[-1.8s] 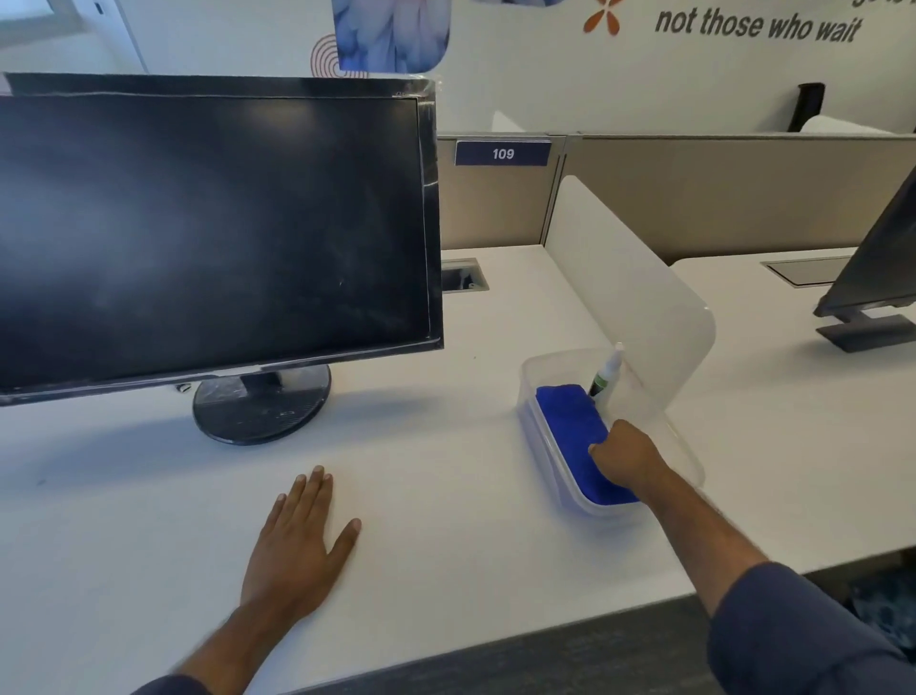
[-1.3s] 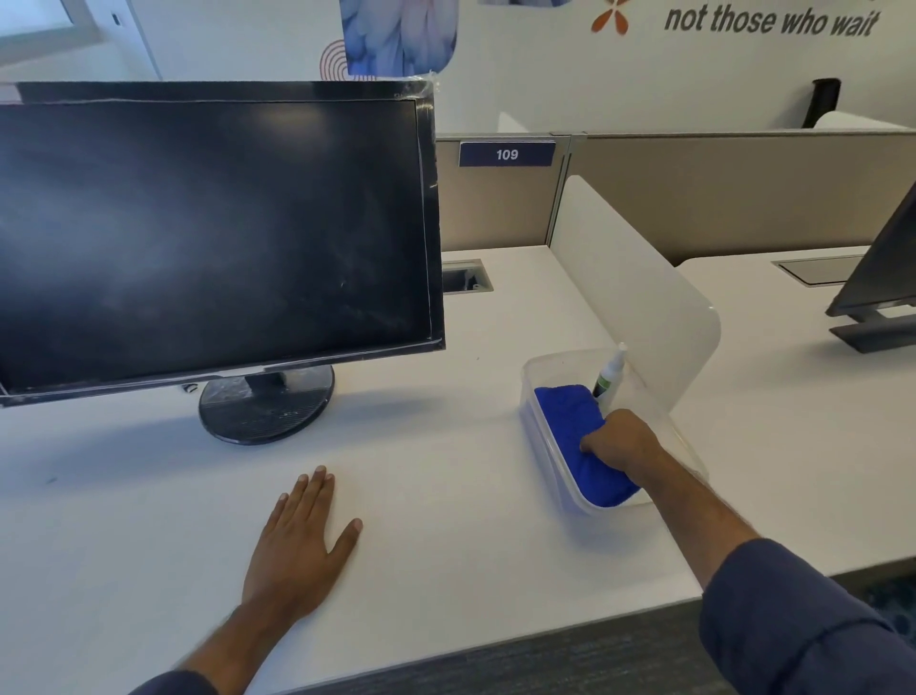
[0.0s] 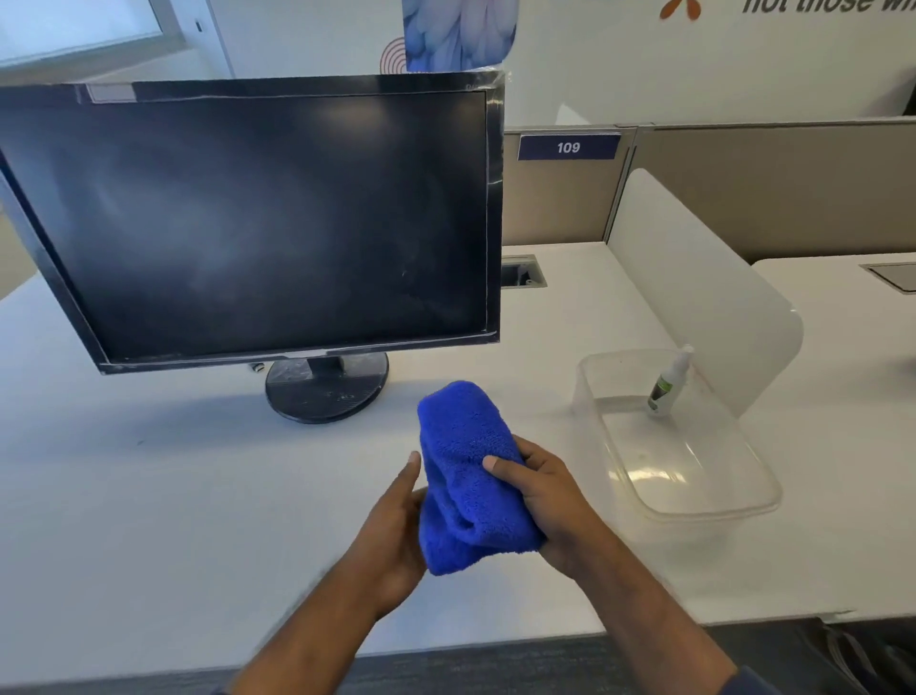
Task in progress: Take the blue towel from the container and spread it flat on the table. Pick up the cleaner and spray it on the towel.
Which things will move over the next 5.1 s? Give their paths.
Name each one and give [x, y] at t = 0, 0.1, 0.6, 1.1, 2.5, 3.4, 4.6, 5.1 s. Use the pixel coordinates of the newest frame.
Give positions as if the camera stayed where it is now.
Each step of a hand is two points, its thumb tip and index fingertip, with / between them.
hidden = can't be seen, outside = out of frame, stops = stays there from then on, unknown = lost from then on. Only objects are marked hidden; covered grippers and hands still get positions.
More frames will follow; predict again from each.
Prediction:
blue towel: [469, 480] [462, 498] [448, 491] [439, 507] [443, 537] [416, 485] [423, 496] [428, 496]
left hand: [419, 456]/[461, 474] [432, 470]/[446, 472] [435, 461]/[439, 439] [367, 481]/[378, 463] [485, 463]/[486, 467] [281, 537]/[261, 497] [384, 497]/[351, 453] [384, 499]/[351, 453]
right hand: [482, 458]/[474, 442] [473, 475]/[470, 461] [438, 476]/[437, 462] [506, 496]/[493, 476] [477, 444]/[465, 447] [553, 501]/[558, 459] [493, 460]/[511, 434] [662, 373]/[689, 340]

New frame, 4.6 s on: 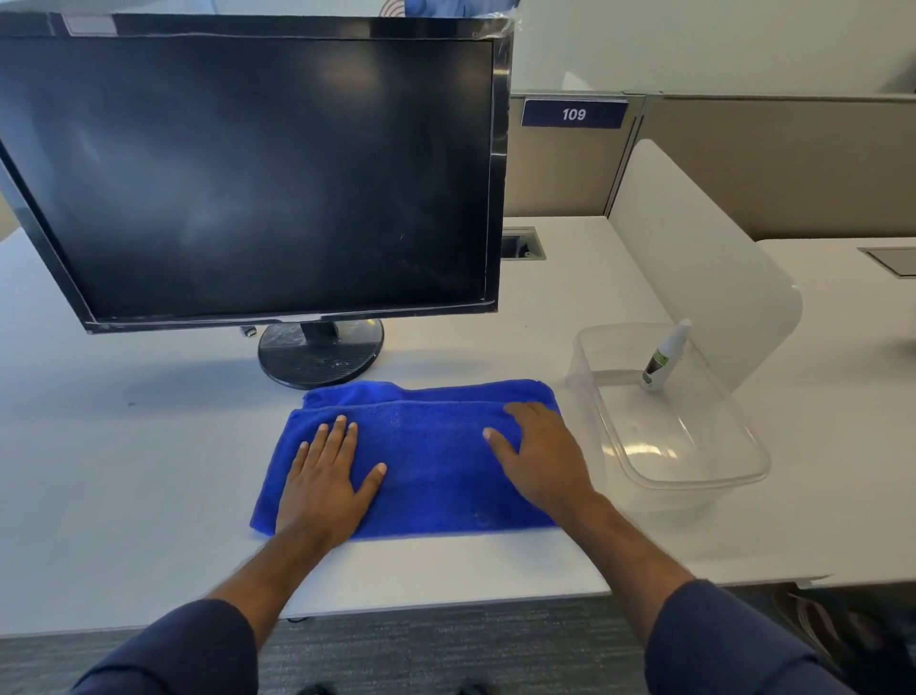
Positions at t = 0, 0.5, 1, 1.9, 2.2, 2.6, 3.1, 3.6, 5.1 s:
small white spray bottle: [666, 357] hidden hidden [471, 425] [463, 429] [459, 432] [440, 424] [412, 395] [392, 412]
small clear bottle cap: [684, 327] hidden hidden [502, 392] [487, 405] [478, 411] [484, 371] [520, 351] [496, 338]
left hand: [379, 462]/[346, 419] [379, 464]/[346, 419] [379, 462]/[347, 417] [473, 447]/[451, 398] [480, 442]/[474, 411] [474, 444]/[473, 427] [452, 437]/[456, 425] [428, 408]/[426, 386] [423, 425]/[396, 408]
right hand: [489, 428]/[507, 403] [661, 346]/[689, 313] [660, 361]/[657, 335] [501, 386]/[495, 364] [483, 399]/[483, 380] [474, 401]/[486, 417] [489, 362]/[482, 371] [521, 356]/[521, 358] [396, 392]/[403, 370]

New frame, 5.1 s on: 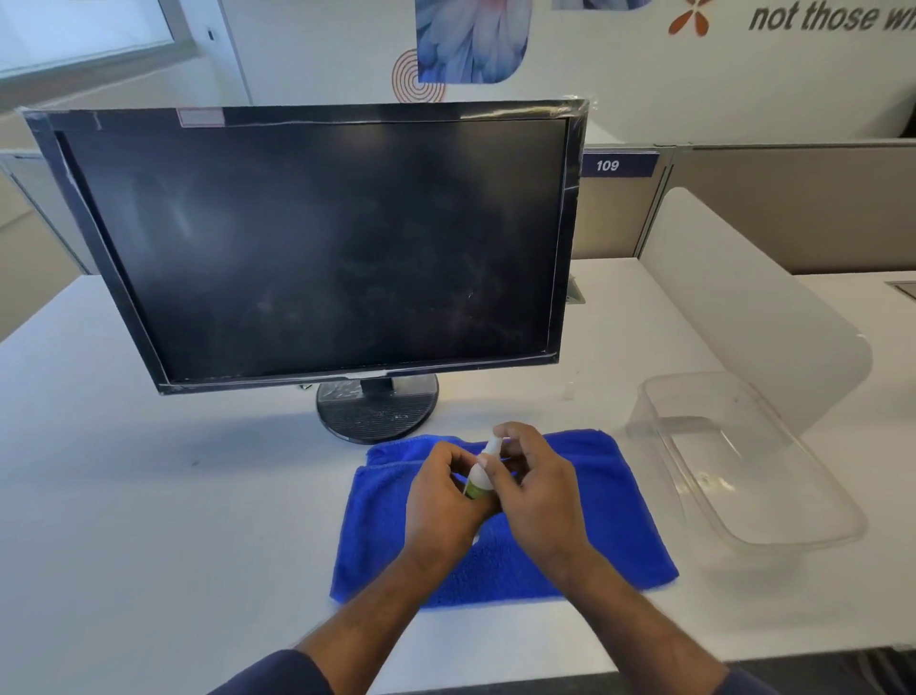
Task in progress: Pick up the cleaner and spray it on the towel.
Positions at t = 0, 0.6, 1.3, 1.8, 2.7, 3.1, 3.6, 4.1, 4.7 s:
small white spray bottle: [482, 477] [492, 493] [541, 503] [599, 520] [560, 559] [586, 535] [609, 583] [646, 573] [636, 500]
left hand: [517, 491]/[481, 471] [510, 543]/[489, 520] [515, 577]/[506, 525] [416, 519]/[396, 476] stops
right hand: [484, 455]/[491, 433] [485, 479]/[506, 432] [523, 490]/[551, 432] [581, 518]/[591, 461] [539, 551]/[533, 505] [566, 522]/[571, 469] [582, 575]/[576, 515] [619, 557]/[619, 502] [609, 471]/[618, 451]

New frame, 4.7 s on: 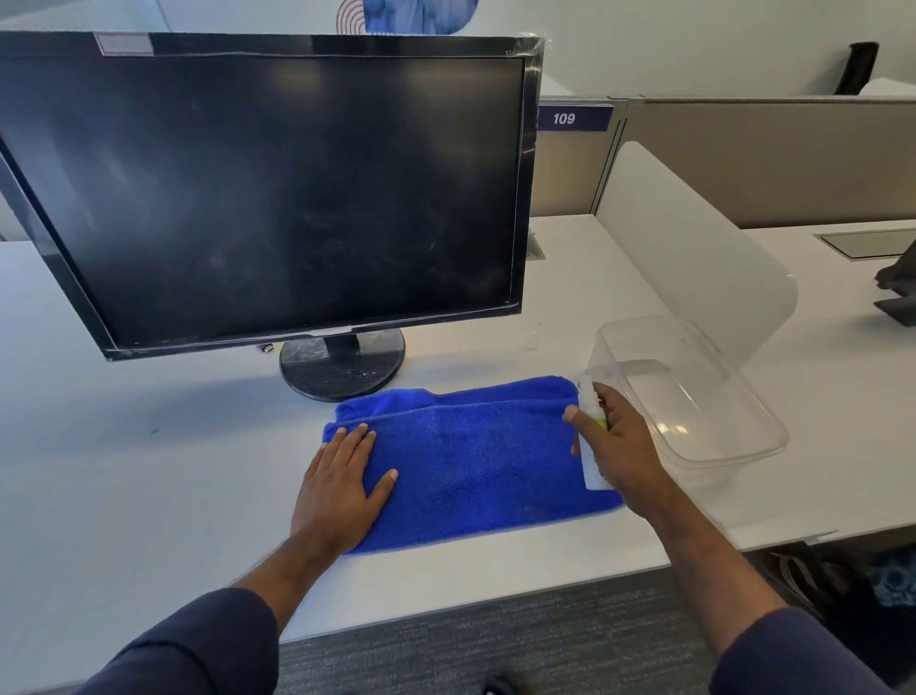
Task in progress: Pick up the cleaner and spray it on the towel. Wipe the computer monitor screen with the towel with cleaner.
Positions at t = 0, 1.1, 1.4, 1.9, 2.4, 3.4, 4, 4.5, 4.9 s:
blue towel: [467, 464] [467, 464] [467, 464] [467, 464] [467, 464] [472, 469] [438, 461] [430, 411] [412, 403]
small white spray bottle: [594, 433] [562, 319] [557, 325] stops
left hand: [391, 467]/[369, 430] [390, 464]/[368, 425] [390, 464]/[369, 424] [390, 464]/[368, 424] [389, 465]/[368, 425] [455, 427]/[440, 403] [416, 379]/[404, 400] [376, 362]/[373, 330] [346, 375]/[340, 369]
right hand: [569, 407]/[577, 389] [549, 308]/[573, 296] [544, 316]/[567, 303] [539, 322]/[568, 305] [535, 318]/[556, 308] [477, 515]/[479, 533] [515, 458]/[519, 460] [532, 380]/[520, 347] [487, 358]/[479, 348]

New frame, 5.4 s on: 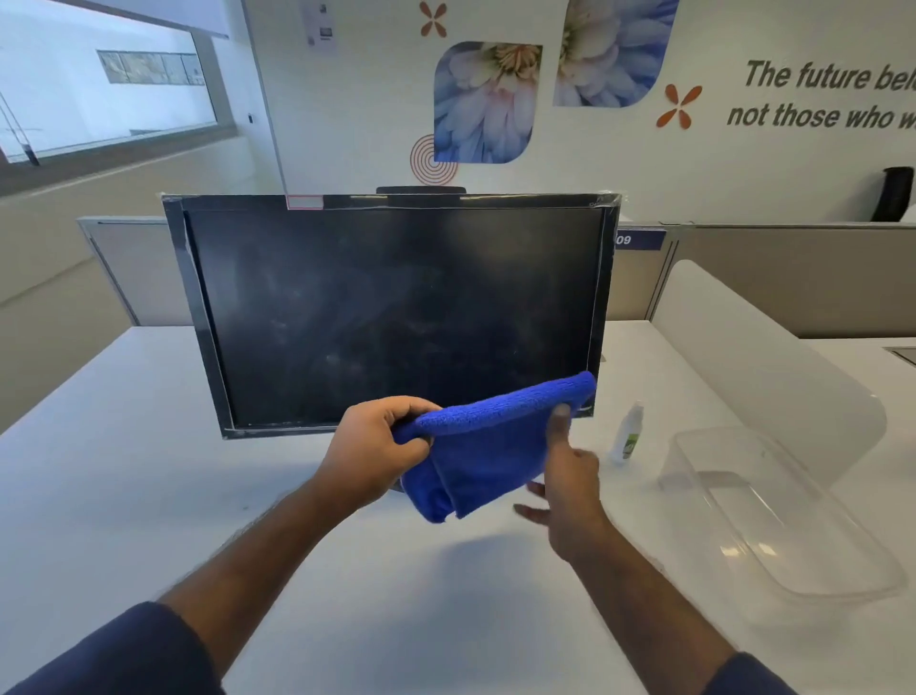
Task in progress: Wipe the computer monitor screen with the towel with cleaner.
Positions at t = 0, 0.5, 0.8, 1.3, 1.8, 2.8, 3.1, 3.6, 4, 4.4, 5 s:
blue towel: [487, 441] [480, 444] [453, 437] [421, 350] [411, 307] [330, 264] [301, 266] [267, 252] [268, 301] [257, 285] [291, 279]
left hand: [417, 443]/[444, 425] [410, 497]/[439, 480] [383, 508]/[405, 488] [246, 356]/[253, 340] [195, 298]/[188, 282] [171, 207]/[159, 172] [196, 223]/[198, 182] [174, 265]/[194, 186] [177, 264]/[192, 183] [175, 257]/[190, 185] [228, 240]/[237, 182]
right hand: [557, 407]/[539, 439] [540, 415]/[485, 417] [523, 392]/[474, 393] [473, 317]/[452, 319] [450, 276]/[430, 286] [281, 282]/[311, 242] [252, 300]/[272, 252] [229, 284]/[236, 227] [247, 331]/[230, 281] [238, 307]/[212, 259] [276, 294]/[266, 238]

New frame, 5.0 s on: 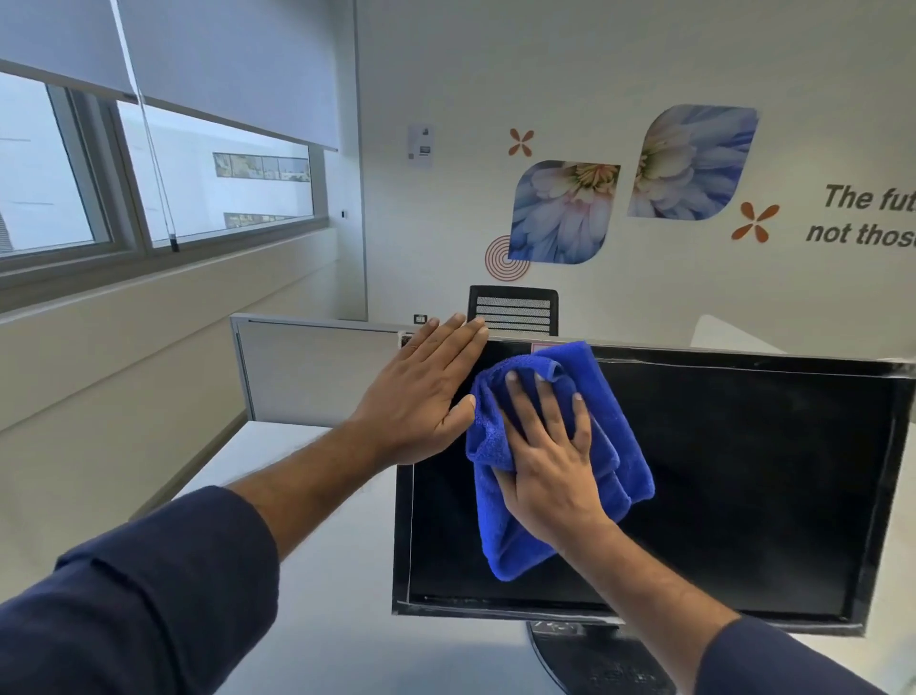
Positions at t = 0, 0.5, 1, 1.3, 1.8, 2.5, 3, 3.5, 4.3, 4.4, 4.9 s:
blue towel: [555, 454] [595, 461] [520, 495] [535, 454] [506, 558] [497, 591] [538, 608] [562, 621] [603, 473] [588, 484] [608, 634]
left hand: [469, 392]/[480, 328] [463, 397]/[474, 332] [450, 390]/[471, 332] [455, 389]/[474, 334] [453, 389]/[473, 335] [466, 397]/[473, 335] [471, 398]/[475, 334] [473, 398]/[478, 332] [567, 373]/[574, 328] [566, 375]/[569, 328] [576, 386]/[569, 327]
right hand: [494, 449]/[494, 386] [541, 449]/[549, 388] [463, 506]/[447, 448] [477, 449]/[470, 391] [472, 580]/[429, 528] [472, 648]/[424, 589] [506, 655]/[462, 593] [537, 651]/[488, 593] [552, 437]/[581, 383] [529, 457]/[542, 399] [591, 687]/[548, 626]

